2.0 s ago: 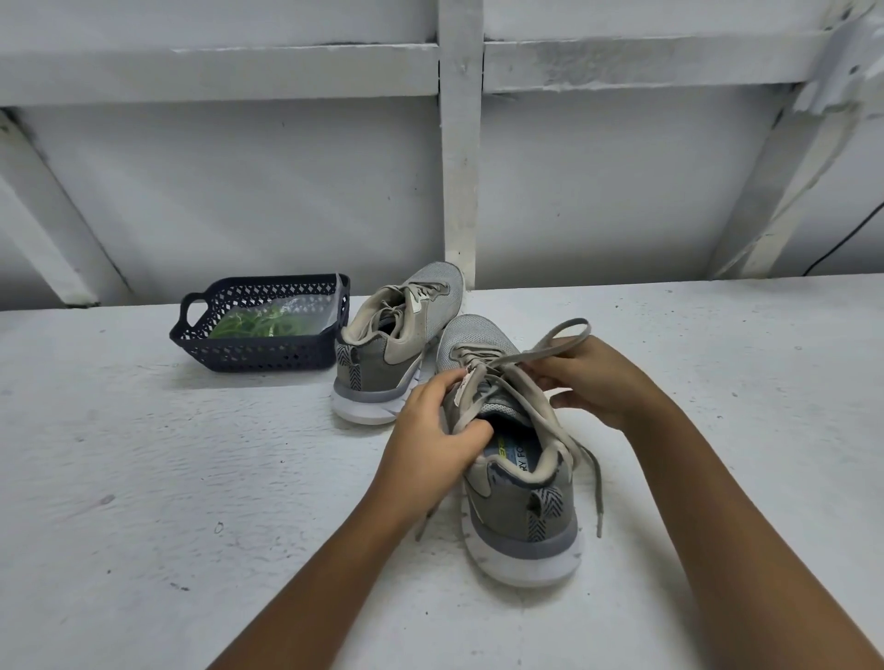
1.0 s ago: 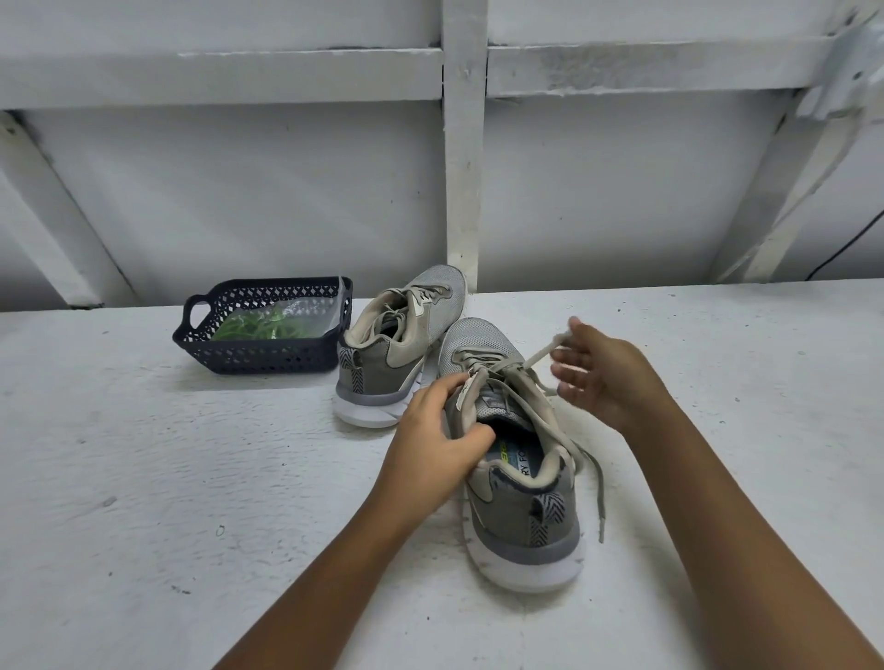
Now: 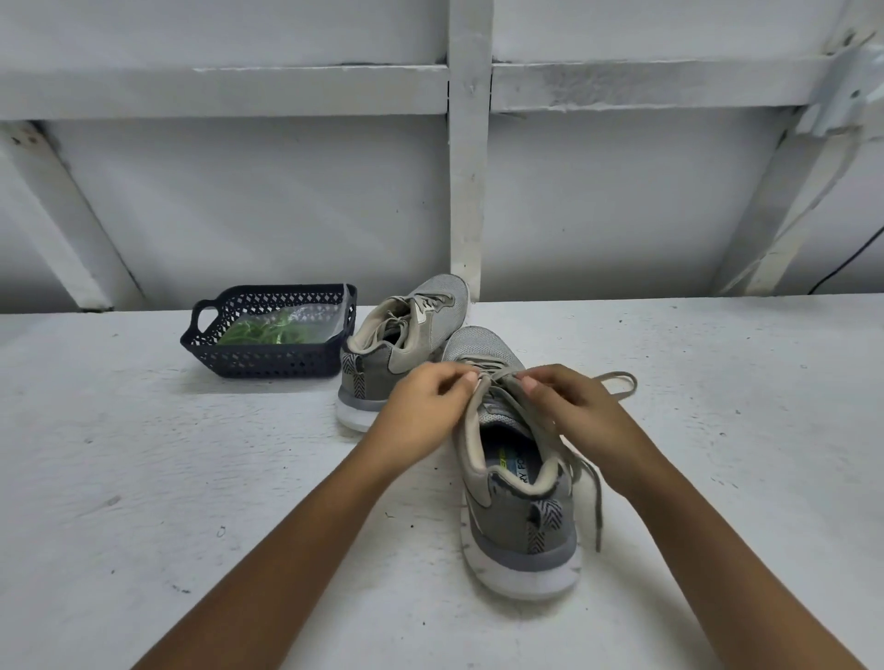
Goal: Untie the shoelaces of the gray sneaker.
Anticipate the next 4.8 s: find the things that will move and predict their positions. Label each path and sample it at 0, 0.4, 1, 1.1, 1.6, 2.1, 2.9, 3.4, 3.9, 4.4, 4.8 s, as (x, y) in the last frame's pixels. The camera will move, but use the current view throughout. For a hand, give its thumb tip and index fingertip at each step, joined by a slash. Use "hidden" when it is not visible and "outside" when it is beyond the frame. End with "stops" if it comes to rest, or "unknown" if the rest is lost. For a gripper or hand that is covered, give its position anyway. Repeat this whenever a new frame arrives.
gray shoelace: (503, 376) (499, 378) (496, 373) (496, 374) (486, 371) (483, 372) (489, 373) (476, 370) (478, 369) (486, 370) (485, 371)
left hand: (475, 375)/(485, 374) (473, 357)/(477, 369) (473, 367)/(478, 373) (471, 368)/(478, 372) (455, 329)/(466, 317) (422, 335)/(427, 345) (459, 355)/(467, 352) (393, 323)/(402, 319) (413, 331)/(415, 346) (447, 350)/(447, 362) (462, 364)/(465, 367)

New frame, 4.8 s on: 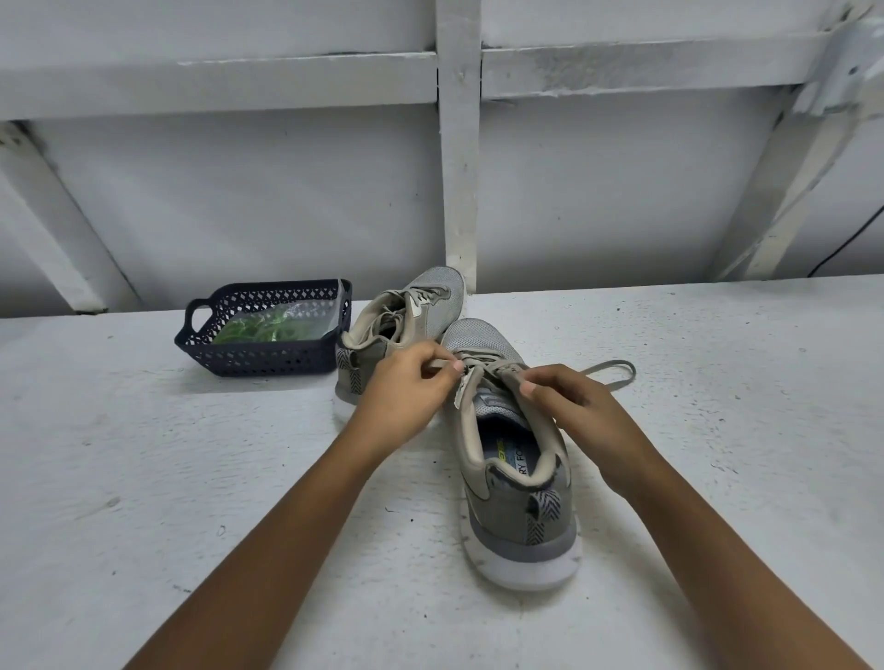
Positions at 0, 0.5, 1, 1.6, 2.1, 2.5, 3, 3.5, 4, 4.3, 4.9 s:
gray shoelace: (481, 363) (480, 365) (490, 364) (499, 377) (497, 372) (500, 373) (499, 368) (495, 365) (502, 366) stops
left hand: (457, 357)/(460, 360) (382, 325)/(392, 351) (451, 368)/(453, 373) (497, 418)/(474, 361) (486, 429)/(468, 372) stops
right hand: (521, 383)/(510, 381) (529, 368)/(516, 375) (521, 349)/(527, 364) (526, 331)/(523, 365) (495, 338)/(497, 350) (501, 358)/(502, 373) (509, 361)/(510, 375) (501, 350)/(504, 363) (518, 345)/(516, 363) (535, 328)/(528, 358) (510, 353)/(513, 377)

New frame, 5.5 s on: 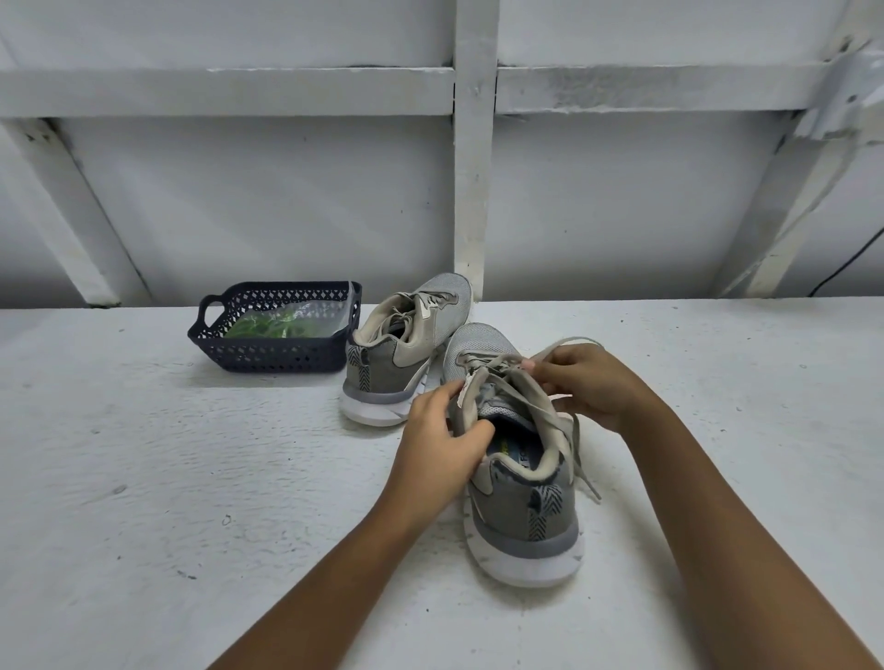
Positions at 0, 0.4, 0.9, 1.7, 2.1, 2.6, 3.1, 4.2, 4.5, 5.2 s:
gray shoelace: (517, 370) (530, 370) (498, 368) (496, 363) (492, 367) (489, 367) (492, 367) (482, 364) (485, 367) (477, 364)
left hand: (482, 420)/(468, 373) (496, 409)/(469, 369) (473, 365)/(481, 364) (482, 326)/(483, 341) (471, 366)/(467, 366) (470, 363)/(468, 358) (463, 365)/(468, 357) (421, 324)/(439, 288) (463, 350)/(461, 352) (441, 344)/(446, 340)
right hand: (518, 362)/(523, 377) (604, 317)/(594, 344) (524, 373)/(513, 374) (525, 372)/(515, 377) (524, 371)/(514, 378) (526, 372)/(515, 380) (524, 371)/(516, 379) (523, 371)/(513, 380) (524, 373)/(514, 381) (521, 360)/(508, 340)

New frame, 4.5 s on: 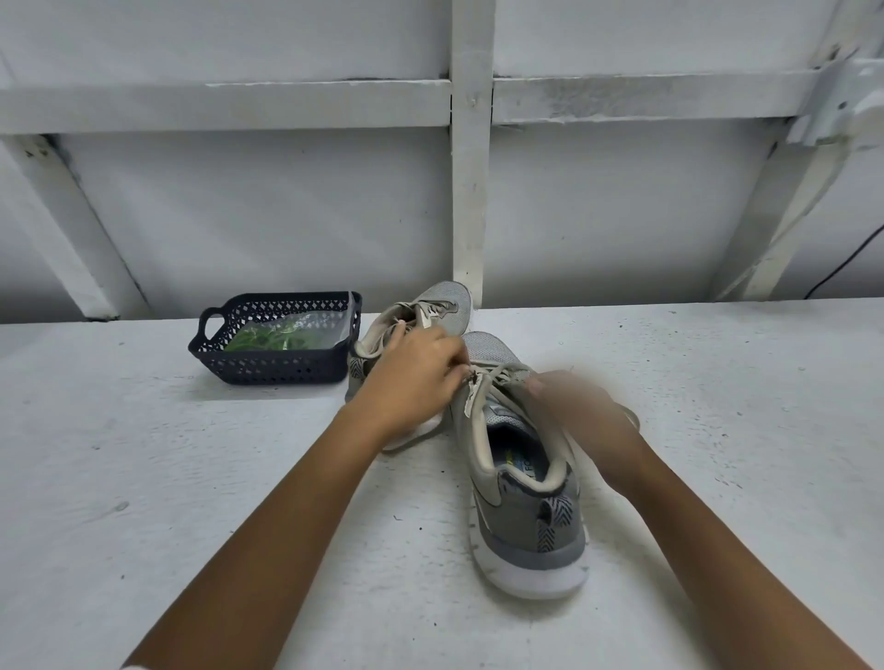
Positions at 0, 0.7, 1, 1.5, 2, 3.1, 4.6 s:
gray shoelace: (488, 376) (480, 373) (493, 370) (506, 390) (511, 387) (507, 377) (507, 372)
left hand: (465, 360)/(463, 361) (443, 354)/(448, 349) (464, 365)/(462, 363) (510, 409)/(494, 397) (494, 433)/(503, 397) (493, 436)/(479, 372) (496, 429)/(478, 375)
right hand: (527, 382)/(517, 390) (523, 368)/(509, 348) (512, 362)/(513, 369) (519, 397)/(519, 414) (512, 374)/(505, 379) (526, 338)/(527, 347) (512, 369)/(513, 381)

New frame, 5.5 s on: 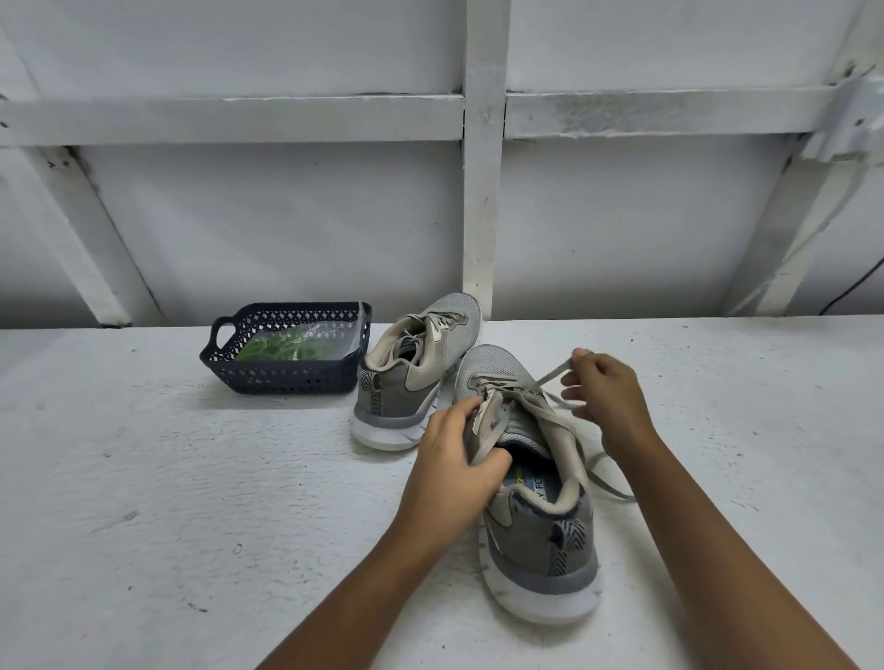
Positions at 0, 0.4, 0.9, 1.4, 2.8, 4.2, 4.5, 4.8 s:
gray shoelace: (530, 391) (532, 389) (533, 392) (537, 399) (508, 384) (503, 386) stops
left hand: (498, 444)/(487, 387) (506, 445)/(488, 386) (502, 450)/(491, 387) (501, 451)/(488, 388) (478, 357)/(491, 368) (481, 378)/(486, 379) (475, 353)/(472, 361) (460, 361)/(477, 359)
right hand: (573, 346)/(559, 366) (577, 349)/(567, 361) (580, 350)/(572, 360) (584, 347)/(579, 355) (537, 397)/(534, 404) stops

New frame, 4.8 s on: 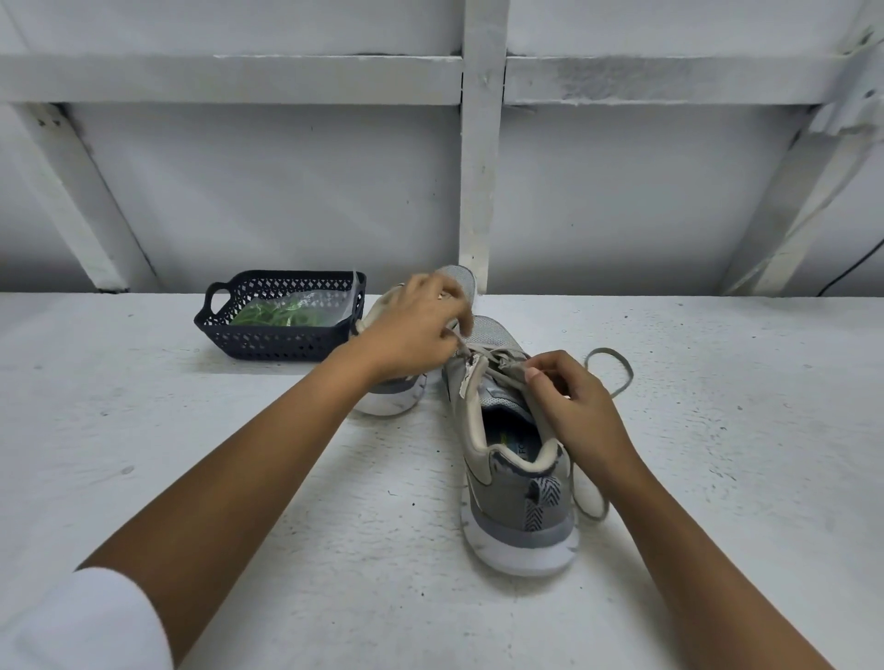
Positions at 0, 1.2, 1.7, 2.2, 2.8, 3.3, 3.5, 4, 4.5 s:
gray shoelace: (486, 356) (478, 353) (485, 355) (478, 355) (472, 351) (484, 353) (490, 355) (501, 360) (506, 368)
left hand: (450, 330)/(467, 329) (449, 313)/(449, 320) (472, 347)/(476, 341) (437, 316)/(449, 285) (421, 301)/(418, 308) (448, 342)/(449, 331) (452, 350)/(448, 334) (497, 356)/(491, 356) (501, 412)/(478, 337)
right hand: (525, 366)/(519, 371) (526, 367)/(518, 373) (525, 367)/(518, 373) (524, 366)/(518, 373) (524, 365)/(517, 373) (521, 353)/(513, 340) (514, 355)/(516, 354) (505, 360)/(503, 374) (514, 338)/(509, 345)

